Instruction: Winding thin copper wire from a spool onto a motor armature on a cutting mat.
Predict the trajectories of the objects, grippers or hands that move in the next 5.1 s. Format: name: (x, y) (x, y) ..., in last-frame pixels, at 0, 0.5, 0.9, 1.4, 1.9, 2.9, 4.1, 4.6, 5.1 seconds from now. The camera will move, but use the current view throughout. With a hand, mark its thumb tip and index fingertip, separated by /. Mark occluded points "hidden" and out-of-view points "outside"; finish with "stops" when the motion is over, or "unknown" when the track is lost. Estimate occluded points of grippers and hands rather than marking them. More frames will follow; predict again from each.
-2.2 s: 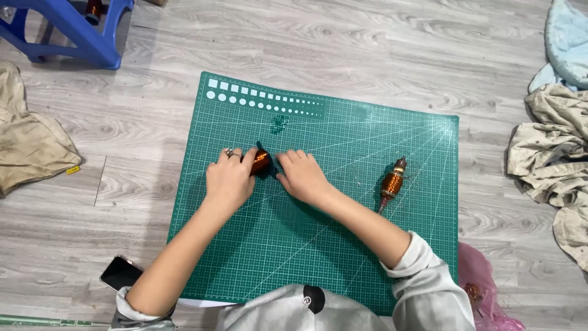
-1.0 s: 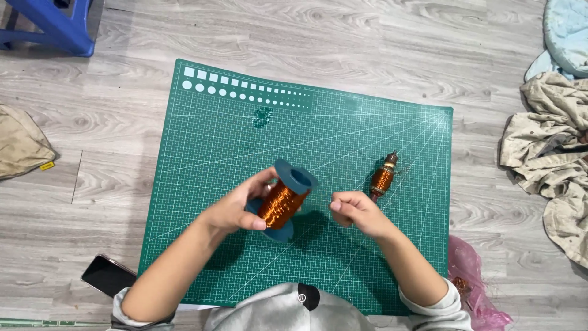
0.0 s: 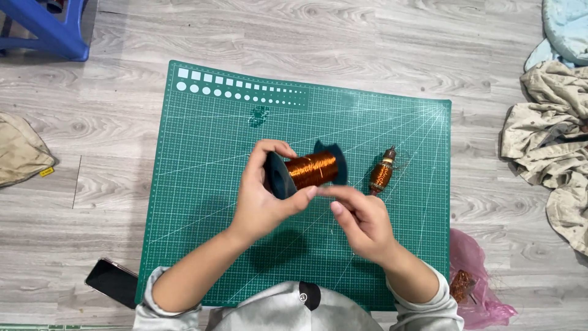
blue spool of copper wire: (309, 171) (317, 238) (323, 210) (308, 199) (332, 248) (299, 203) (286, 183) (310, 259) (299, 193)
left hand: (317, 192)/(288, 160) (294, 243)/(323, 195) (330, 223)/(317, 181) (287, 206)/(291, 173) (323, 261)/(330, 216) (276, 217)/(274, 174) (264, 193)/(254, 160) (294, 276)/(313, 226) (296, 215)/(278, 171)
right hand: (336, 203)/(318, 190) (328, 218)/(326, 235) (339, 229)/(337, 239) (303, 218)/(296, 234) (356, 203)/(355, 220) (309, 229)/(302, 240) (315, 239)/(297, 238) (322, 218)/(336, 223) (346, 227)/(340, 238)

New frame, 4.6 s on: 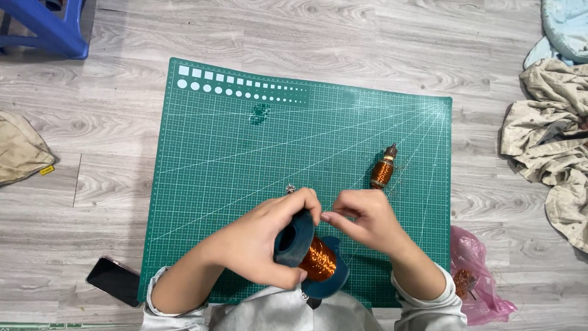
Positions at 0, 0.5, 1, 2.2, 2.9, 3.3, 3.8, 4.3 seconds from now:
blue spool of copper wire: (314, 257) (303, 190) (305, 190) (307, 212) (312, 249) (311, 284) (307, 222) (297, 212)
loose tangle of thin copper wire: hidden (336, 207) hidden hidden (378, 141) (378, 142) (389, 146) hidden
left hand: (298, 274)/(317, 224) (299, 212)/(282, 168) (292, 212)/(268, 168) (312, 233)/(298, 190) (291, 267)/(293, 222) (298, 292)/(318, 252) (310, 237)/(302, 202) (299, 236)/(283, 201)
right hand: (325, 216)/(339, 221) (349, 225)/(343, 236) (326, 231)/(322, 247) (328, 227)/(331, 230) (311, 255)/(322, 252) (322, 252)/(327, 250) (321, 232)/(322, 228) (311, 250)/(308, 243)

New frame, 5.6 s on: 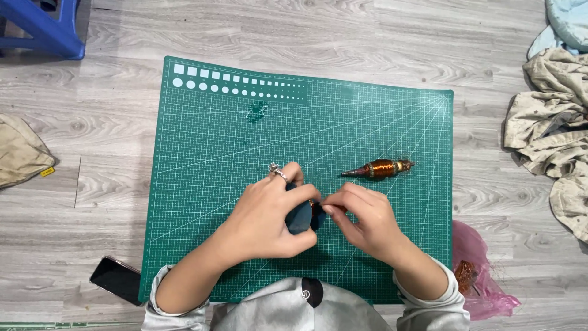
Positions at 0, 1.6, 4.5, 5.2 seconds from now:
blue spool of copper wire: (305, 211) (253, 234) (17, 246) (301, 258)
copper-wound motor armature: (380, 168) (386, 162) (406, 149) (405, 155)
loose tangle of thin copper wire: hidden (355, 172) (256, 194) (275, 161)
left hand: (304, 231)/(316, 204) (244, 240)/(245, 223) outside/(0, 213) (270, 284)/(281, 242)
right hand: (326, 203)/(321, 204) (392, 165)/(383, 155) (358, 173)/(362, 151) (334, 200)/(304, 159)

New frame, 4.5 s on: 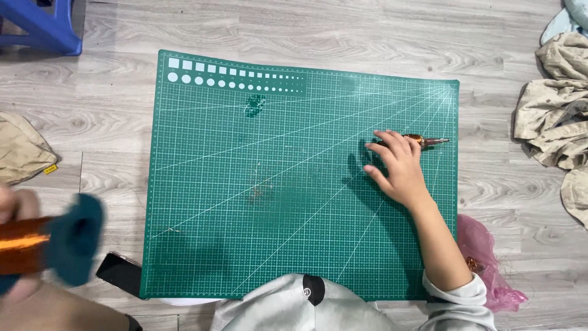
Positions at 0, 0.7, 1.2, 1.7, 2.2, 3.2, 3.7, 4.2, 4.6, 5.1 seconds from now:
blue spool of copper wire: (28, 246) (303, 257) (235, 172) (294, 246) (281, 185) (289, 217) (295, 216) (297, 229) (305, 264) (305, 248)
loose tangle of thin copper wire: (260, 190) (279, 156) (275, 194) (289, 162) (307, 177) (346, 209) (348, 214) (349, 220) (347, 207) (348, 200)
left hand: outside/(10, 214) (272, 283)/(282, 241) (252, 250)/(269, 208) (276, 248)/(293, 213) (256, 186)/(260, 157) (273, 231)/(288, 199) (284, 242)/(293, 227) (287, 254)/(288, 225) (289, 295)/(300, 264) (299, 272)/(307, 247)
right hand: (363, 167)/(368, 144) (336, 197)/(304, 155) (313, 234)/(300, 221) (312, 181)/(309, 189) (300, 224)/(298, 233) (358, 215)/(338, 218) (348, 230)/(321, 220) (355, 234)/(366, 242) (346, 219)/(369, 239) (352, 202)/(374, 223)

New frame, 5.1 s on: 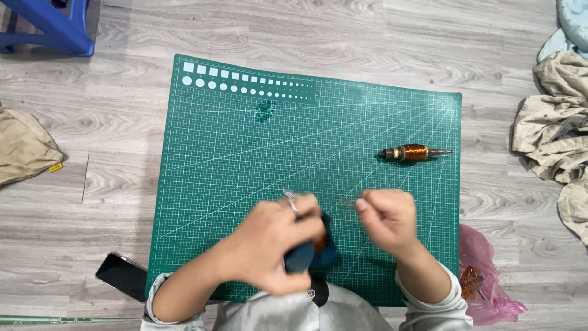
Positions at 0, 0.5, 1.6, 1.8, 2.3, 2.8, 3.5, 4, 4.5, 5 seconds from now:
blue spool of copper wire: (313, 245) (278, 175) (267, 232) (274, 240) (248, 184) stops
loose tangle of thin copper wire: (348, 203) (301, 213) (330, 192) (329, 192) (331, 188) (342, 183) (339, 171) (342, 172) stops
left hand: (306, 268)/(316, 244) (264, 185)/(252, 171) (252, 228)/(274, 225) (266, 227)/(271, 231) (307, 203)/(309, 178) (308, 204)/(314, 185) (301, 186)/(311, 176) (305, 194)/(316, 185) (298, 196)/(306, 176) (296, 201)/(297, 199)
right hand: (357, 203)/(378, 224) (314, 226)/(308, 238) (340, 175)/(333, 178) (338, 175)/(333, 176) (341, 177)/(335, 178) (353, 172)/(350, 171) (342, 191)/(333, 198) (329, 197)/(318, 193) (343, 187)/(329, 200) (354, 184)/(342, 201)

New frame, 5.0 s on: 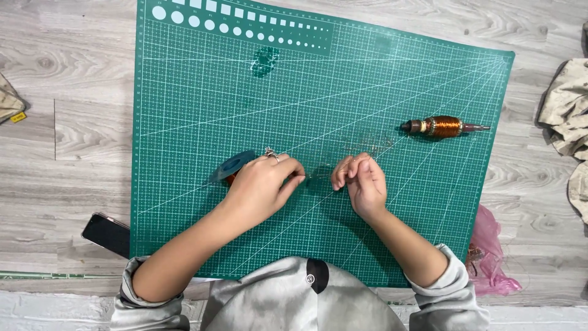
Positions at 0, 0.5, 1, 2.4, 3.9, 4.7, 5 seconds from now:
loose tangle of thin copper wire: (358, 149) (347, 150) (344, 156) (337, 177) (296, 153) (301, 146) (297, 143)
left hand: (296, 178)/(299, 175) (299, 177)/(300, 176) (300, 178)/(299, 174) (294, 172)/(275, 184) (286, 161)/(287, 165) (282, 188)/(301, 154) (282, 185)/(301, 151)
right hand: (367, 159)/(350, 176) (339, 169)/(322, 176) (369, 326)/(342, 301) (395, 149)/(397, 140) (422, 138)/(432, 129) (297, 184)/(296, 170) (294, 175)/(294, 177)

